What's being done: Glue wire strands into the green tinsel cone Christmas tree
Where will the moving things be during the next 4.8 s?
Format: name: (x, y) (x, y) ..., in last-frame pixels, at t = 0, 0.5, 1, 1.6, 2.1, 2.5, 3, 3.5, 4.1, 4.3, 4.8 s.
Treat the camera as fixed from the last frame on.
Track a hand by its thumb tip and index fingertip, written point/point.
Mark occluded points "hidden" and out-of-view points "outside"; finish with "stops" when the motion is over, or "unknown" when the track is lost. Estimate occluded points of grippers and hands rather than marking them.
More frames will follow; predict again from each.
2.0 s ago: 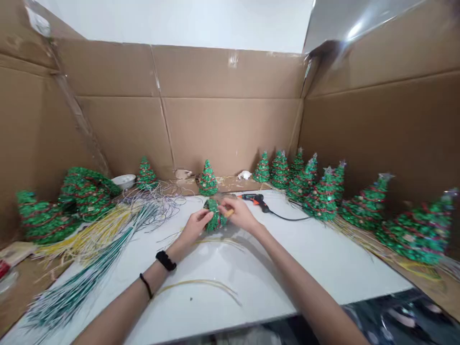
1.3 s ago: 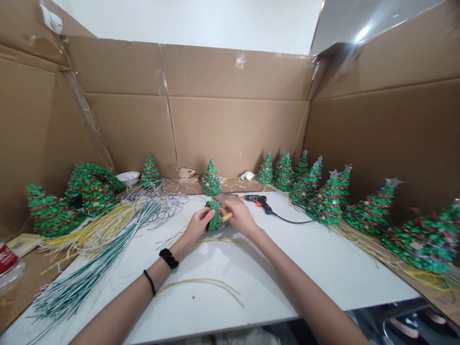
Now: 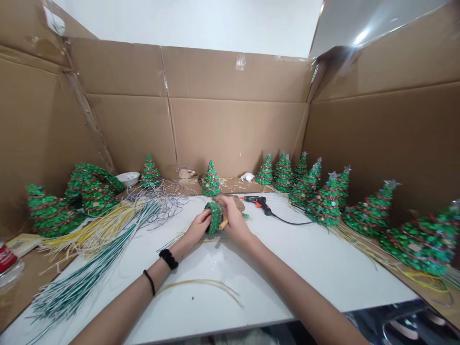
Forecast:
small wooden-handled tool: (224, 224) (232, 214) (236, 209) (228, 218) (234, 212) (243, 206) (232, 214) (237, 210) (234, 214) (226, 220) (227, 219)
small bunch of pale yellow wire strands: (188, 231) (188, 228) (194, 220) (199, 220) (209, 215) (219, 211) (212, 212) (203, 214) (206, 216) (201, 238) (199, 242)
left hand: (216, 215)/(220, 215) (214, 213)/(214, 218) (212, 213)/(215, 217) (210, 215)/(211, 219) (210, 215)/(210, 222) (210, 217)/(211, 224) (210, 220)/(212, 222) (211, 219)/(212, 224) (211, 217)/(213, 222) (216, 216)/(219, 216) (215, 214)/(220, 212)
right hand: (223, 213)/(216, 200) (234, 203)/(226, 194) (222, 212)/(227, 216) (221, 208)/(221, 212) (226, 205)/(225, 208) (234, 200)/(234, 202) (224, 207)/(224, 209) (230, 201)/(228, 205) (226, 205)/(225, 209) (220, 211)/(223, 217) (222, 211)/(225, 220)

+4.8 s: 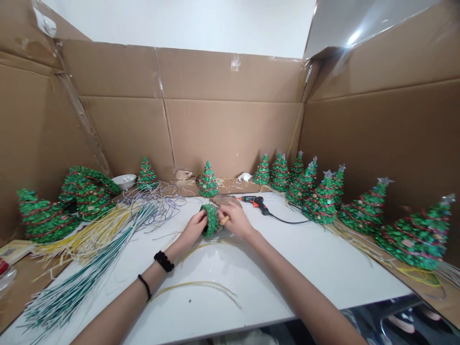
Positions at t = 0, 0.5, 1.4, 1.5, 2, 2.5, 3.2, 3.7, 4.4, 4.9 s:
black and orange hot glue gun: (256, 201) (256, 201) (256, 201) (256, 201) (255, 200) (239, 195) (232, 199) stops
small wooden-handled tool: (224, 220) (223, 222) (245, 201) (249, 203) (255, 206) (250, 202) (244, 205) stops
small bunch of pale yellow wire strands: (196, 243) (196, 244) (201, 220) stops
left hand: (212, 215)/(217, 214) (212, 214)/(217, 214) (210, 215)/(213, 218) stops
right hand: (219, 212)/(222, 221) (217, 212)/(219, 217) (244, 197)/(241, 196) (250, 201)/(251, 197) (253, 205)/(262, 203) (241, 201)/(243, 199) (236, 207)/(235, 198) stops

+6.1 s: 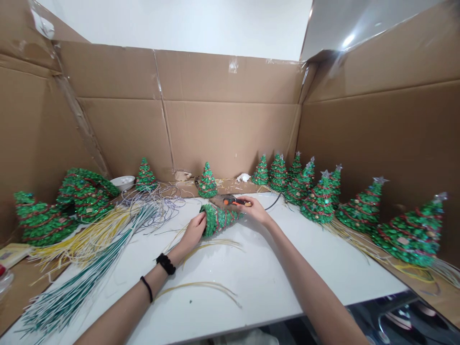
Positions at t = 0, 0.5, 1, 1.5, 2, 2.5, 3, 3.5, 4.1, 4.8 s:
black and orange hot glue gun: (234, 201) (253, 199) (254, 201) stops
small wooden-handled tool: (246, 203) (257, 203) (256, 206) (232, 210) (227, 214) stops
right hand: (236, 205)/(234, 201) (256, 204)/(260, 200) (254, 206)/(258, 202) (226, 203)/(222, 203) (218, 209)/(218, 213) stops

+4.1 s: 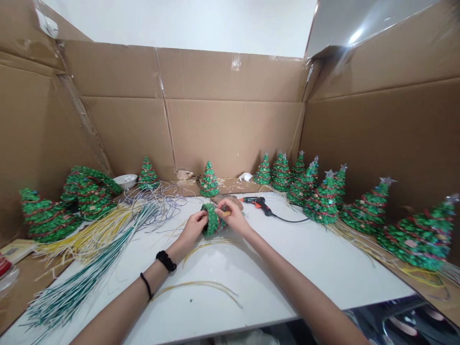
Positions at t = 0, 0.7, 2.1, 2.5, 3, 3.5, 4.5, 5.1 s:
small wooden-handled tool: (226, 213) (227, 213) (227, 212) (226, 210) (225, 210) (233, 208) (251, 204) (246, 210)
small bunch of pale yellow wire strands: (202, 218) (202, 219) (203, 219) (204, 220) (203, 219) (204, 221) (200, 235) (199, 238)
left hand: (212, 217)/(214, 220) (211, 217)/(213, 221) (215, 215)/(218, 214) stops
right hand: (216, 210)/(220, 210) (216, 210)/(221, 211) (214, 210)/(217, 209) (214, 210)/(218, 212) (215, 208)/(220, 213) (236, 194)/(233, 205) (236, 192)/(235, 215) (227, 198)/(225, 220)

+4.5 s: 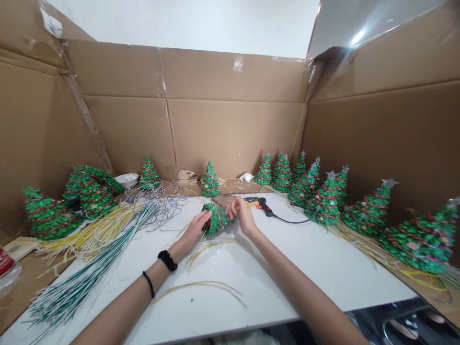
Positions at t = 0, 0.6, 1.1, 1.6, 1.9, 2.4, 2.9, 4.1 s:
small wooden-handled tool: (252, 204) (248, 210) (247, 212) (248, 211) (246, 212) (246, 212) (245, 213) (243, 215)
right hand: (237, 193)/(236, 215) (229, 199)/(227, 220) (227, 200)/(227, 222) (228, 199)/(228, 221) (226, 200)/(227, 222) (225, 201)/(228, 222) (225, 202)/(227, 222) (221, 204)/(225, 223)

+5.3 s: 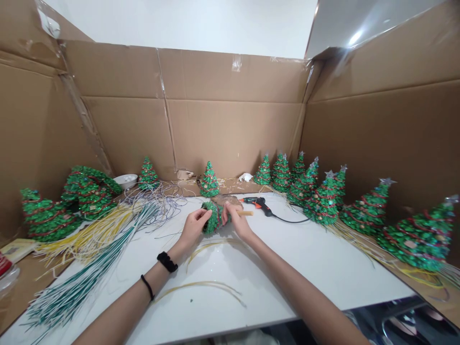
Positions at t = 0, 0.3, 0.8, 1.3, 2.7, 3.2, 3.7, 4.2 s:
small wooden-handled tool: (245, 213) (246, 214) (241, 219) (255, 223) (201, 241) (204, 227) (209, 217) (213, 210)
small bunch of pale yellow wire strands: (197, 241) (198, 242) (198, 247) hidden (196, 250) (195, 242) (199, 235) (202, 229)
left hand: (213, 211)/(213, 218) (214, 212)/(212, 218) (218, 222)/(211, 204) (215, 220)/(212, 203) (203, 215)/(210, 215) (199, 213)/(207, 212) (207, 219)/(210, 213) (202, 212)/(202, 220)
right hand: (226, 200)/(226, 222) (228, 201)/(229, 222) (223, 205)/(227, 223) (239, 203)/(236, 223) (205, 240)/(205, 239) (210, 228)/(210, 227) (214, 216)/(211, 214) (216, 213)/(213, 212)

